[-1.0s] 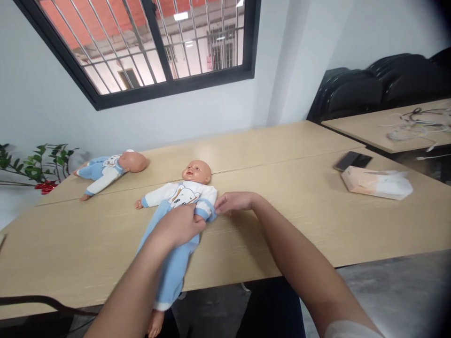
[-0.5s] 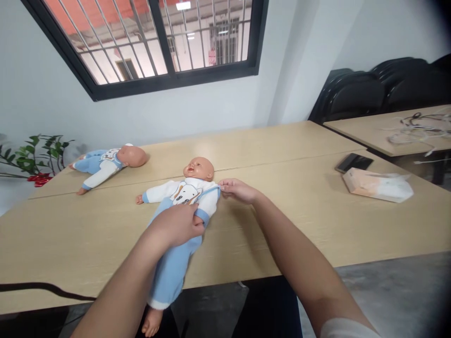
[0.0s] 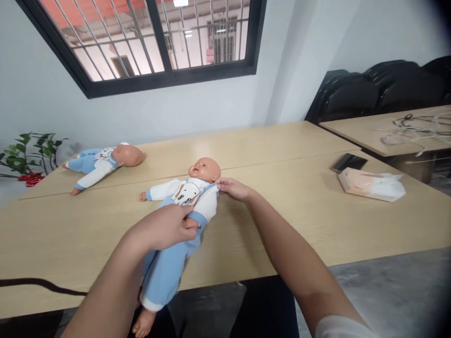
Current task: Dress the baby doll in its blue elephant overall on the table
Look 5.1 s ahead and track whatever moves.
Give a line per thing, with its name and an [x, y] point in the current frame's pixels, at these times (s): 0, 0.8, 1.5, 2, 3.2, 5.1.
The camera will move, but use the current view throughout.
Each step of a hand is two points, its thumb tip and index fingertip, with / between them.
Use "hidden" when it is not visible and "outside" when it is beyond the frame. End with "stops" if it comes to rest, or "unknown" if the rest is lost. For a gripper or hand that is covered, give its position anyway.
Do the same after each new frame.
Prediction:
baby doll in blue overall: [183, 207] [185, 211] [184, 209] [185, 208] [192, 205] [200, 196]
left hand: [189, 231]/[186, 227] [198, 237]/[194, 234] [192, 228]/[185, 225] [199, 215]/[187, 217] [232, 201]/[225, 191] [177, 186]/[190, 189]

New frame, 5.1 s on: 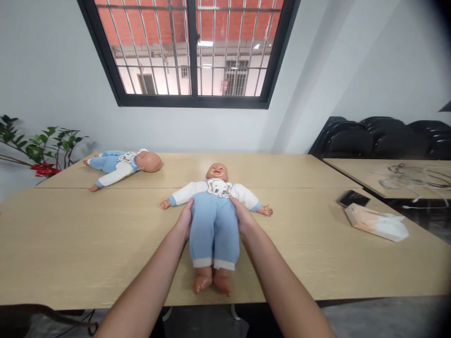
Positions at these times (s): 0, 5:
baby doll in blue overall: [216, 211] [298, 164]
left hand: [195, 198]/[206, 203] [223, 228]/[225, 231]
right hand: [228, 196]/[223, 196] [279, 178]/[281, 174]

